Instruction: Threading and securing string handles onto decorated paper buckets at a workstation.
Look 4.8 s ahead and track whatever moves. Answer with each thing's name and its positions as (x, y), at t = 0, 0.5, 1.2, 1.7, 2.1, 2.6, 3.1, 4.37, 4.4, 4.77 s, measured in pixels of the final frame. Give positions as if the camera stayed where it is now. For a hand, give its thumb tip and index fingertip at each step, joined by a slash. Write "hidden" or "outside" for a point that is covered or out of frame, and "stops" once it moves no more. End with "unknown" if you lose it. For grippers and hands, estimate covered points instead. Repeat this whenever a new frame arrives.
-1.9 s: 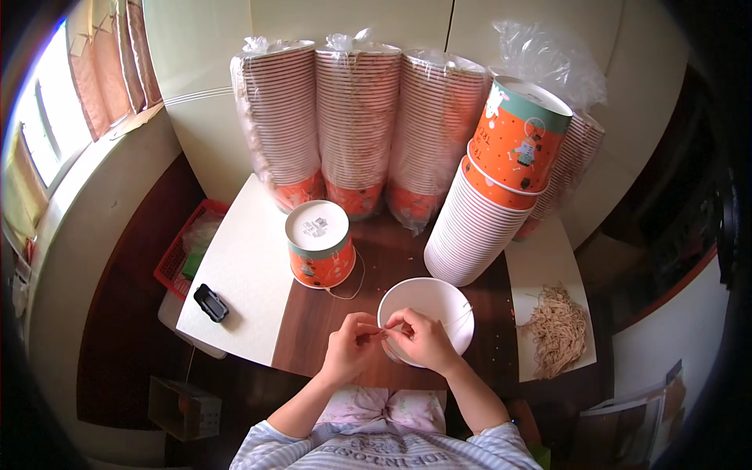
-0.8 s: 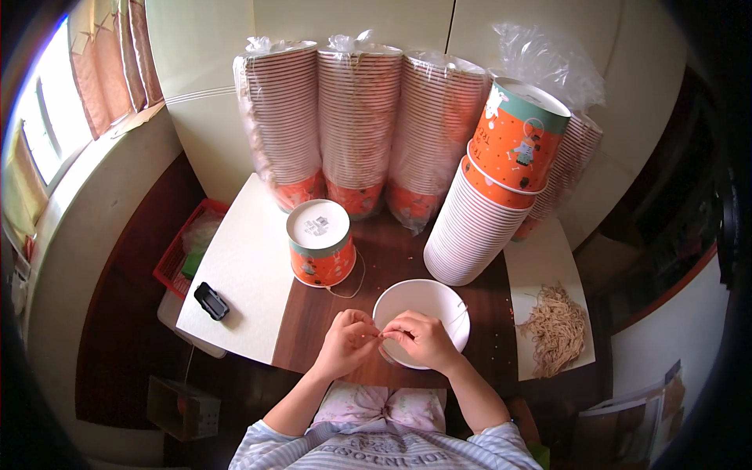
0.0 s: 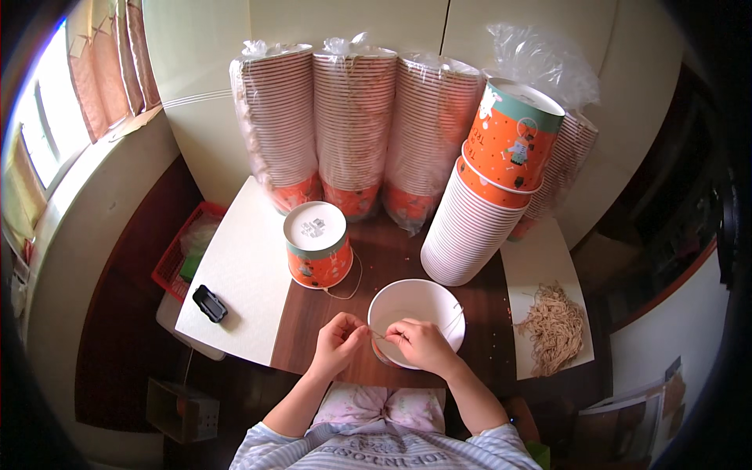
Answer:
orange decorated paper bucket: (417, 321) (418, 322) (405, 328) (404, 333) (405, 325) (405, 325) (411, 323) (317, 223) (323, 223) (316, 224)
thin twine string: (376, 335) (375, 336) (373, 355) (364, 377) (374, 371) (374, 373) (374, 369) (357, 256) (361, 255) (342, 260)
left hand: (363, 327)/(362, 327) (363, 326)/(360, 325) (369, 362)/(368, 351) (357, 369)/(357, 367) (360, 367)/(358, 360) (370, 362)/(372, 363) (372, 352)/(373, 354) (268, 217)/(277, 222) (270, 213)/(279, 220) (277, 222)/(280, 230)
right hand: (388, 336)/(392, 334) (388, 342)/(389, 340) (374, 356)/(377, 350) (380, 398)/(370, 393) (384, 396)/(375, 388) (379, 397)/(376, 392) (379, 399)/(375, 396) (366, 215)/(361, 217) (363, 213)/(359, 213) (350, 230)/(349, 200)

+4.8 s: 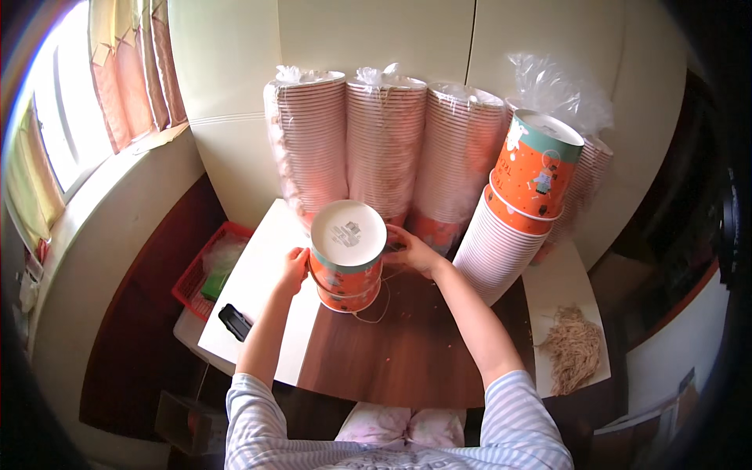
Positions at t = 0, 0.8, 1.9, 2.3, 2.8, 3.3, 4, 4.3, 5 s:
orange decorated paper bucket: (347, 249) (348, 267) stops
orange decorated paper bucket: (536, 163) (536, 163) (536, 163) (536, 163) (536, 163) (528, 164) (584, 113) (479, 267) (434, 355)
thin twine string: (374, 286) (378, 303) stops
left hand: (307, 247)/(310, 254) (314, 270)/(316, 277) (315, 277)/(317, 282) (312, 279)/(312, 285) (305, 278)/(303, 281) (327, 317)/(325, 312) (382, 312)/(383, 297) (409, 305)/(408, 268) (394, 354)/(403, 321)
right hand: (382, 257)/(380, 227) (372, 288)/(372, 249) (372, 291)/(374, 253) (369, 291)/(373, 253) (368, 296)/(372, 260) (533, 167)/(550, 134) (647, 131)/(642, 122) (557, 262)/(541, 252) (527, 355)/(528, 347)

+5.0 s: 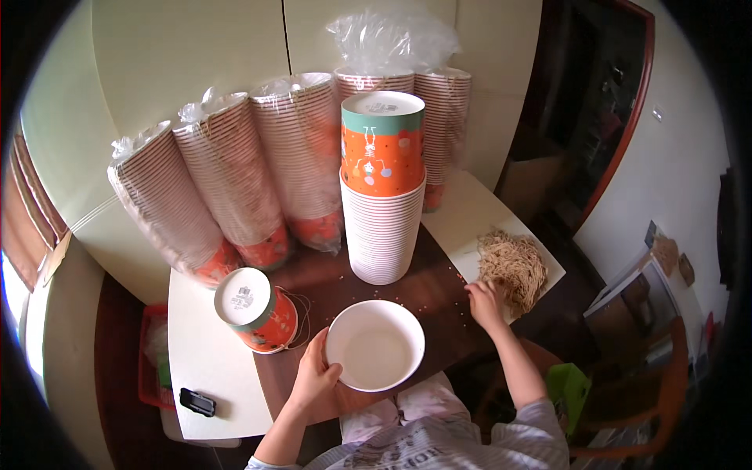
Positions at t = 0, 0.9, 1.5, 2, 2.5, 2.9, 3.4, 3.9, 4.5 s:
orange decorated paper bucket: (376, 344) (394, 341) stops
thin twine string: hidden (495, 182) (516, 118) (415, 300) (407, 300) (407, 300) (403, 302) (377, 326) (379, 331)
left hand: (337, 363)/(327, 329) (369, 369)/(344, 344) (364, 371)/(338, 347) (367, 361)/(350, 337) (367, 361)/(350, 338) (367, 361)/(350, 338) (346, 355)/(347, 346) (336, 359)/(334, 355) (312, 363)/(315, 362)
right hand: (469, 296)/(467, 289) (487, 133)/(481, 131) outside (364, 336)/(359, 331) (359, 340)/(357, 332) (359, 341)/(357, 335) (356, 343)/(354, 338) (405, 305)/(402, 301) (488, 305)/(488, 301)

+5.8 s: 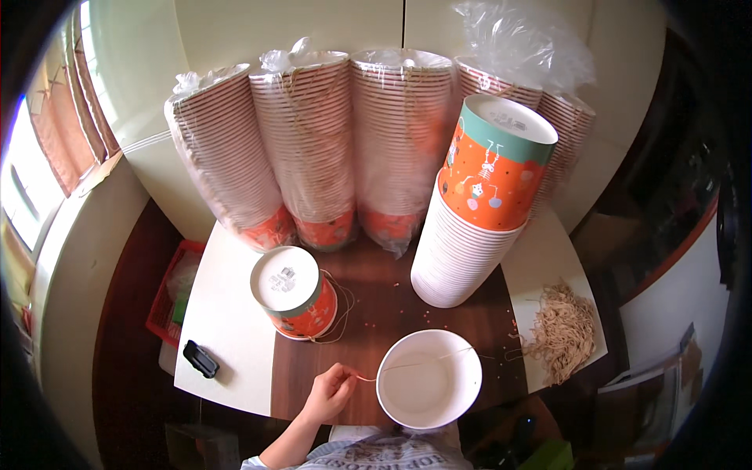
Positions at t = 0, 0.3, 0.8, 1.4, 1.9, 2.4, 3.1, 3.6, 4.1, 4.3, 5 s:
thin twine string: (417, 362) (417, 362) (417, 361) (412, 362) (411, 365) (416, 362) (385, 355) (379, 356) (360, 377) (369, 373) (369, 373)
left hand: (351, 378)/(354, 376) (348, 377)/(351, 376) (353, 376)/(355, 374) (349, 374)/(354, 374) (348, 374)/(351, 377) (351, 365)/(352, 369) (381, 361)/(382, 351) (376, 359)/(379, 354) (368, 358)/(366, 355) (371, 365)/(363, 353) (376, 362)/(356, 345)
right hand: (459, 420)/(451, 431) (463, 416)/(455, 428) (470, 409)/(461, 421) (477, 410)/(467, 422) (503, 401)/(494, 412) (507, 427)/(474, 422) (409, 371)/(392, 355) (389, 361)/(379, 342) (378, 389)/(375, 381) (379, 381)/(371, 358) (378, 374)/(376, 357)

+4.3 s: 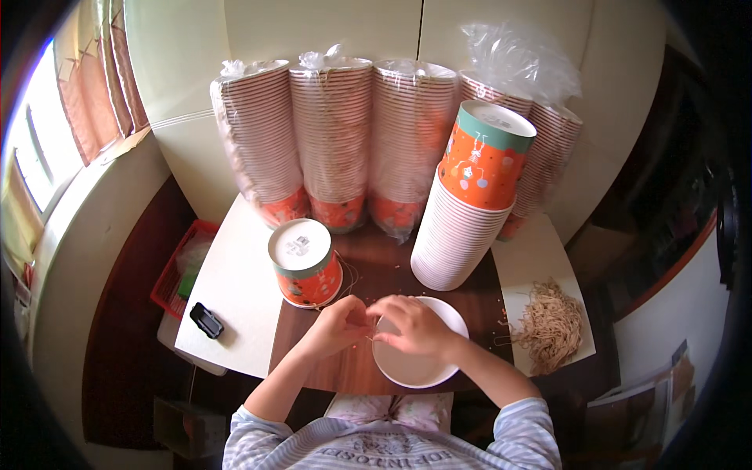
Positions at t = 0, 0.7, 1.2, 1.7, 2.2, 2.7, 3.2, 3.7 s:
right hand: (376, 341)/(372, 316) (377, 335)/(376, 320) (379, 328)/(380, 319) (378, 329)/(380, 319) (378, 325)/(378, 316) (378, 323)/(380, 313) (379, 324)/(382, 315) (382, 333)/(380, 325)

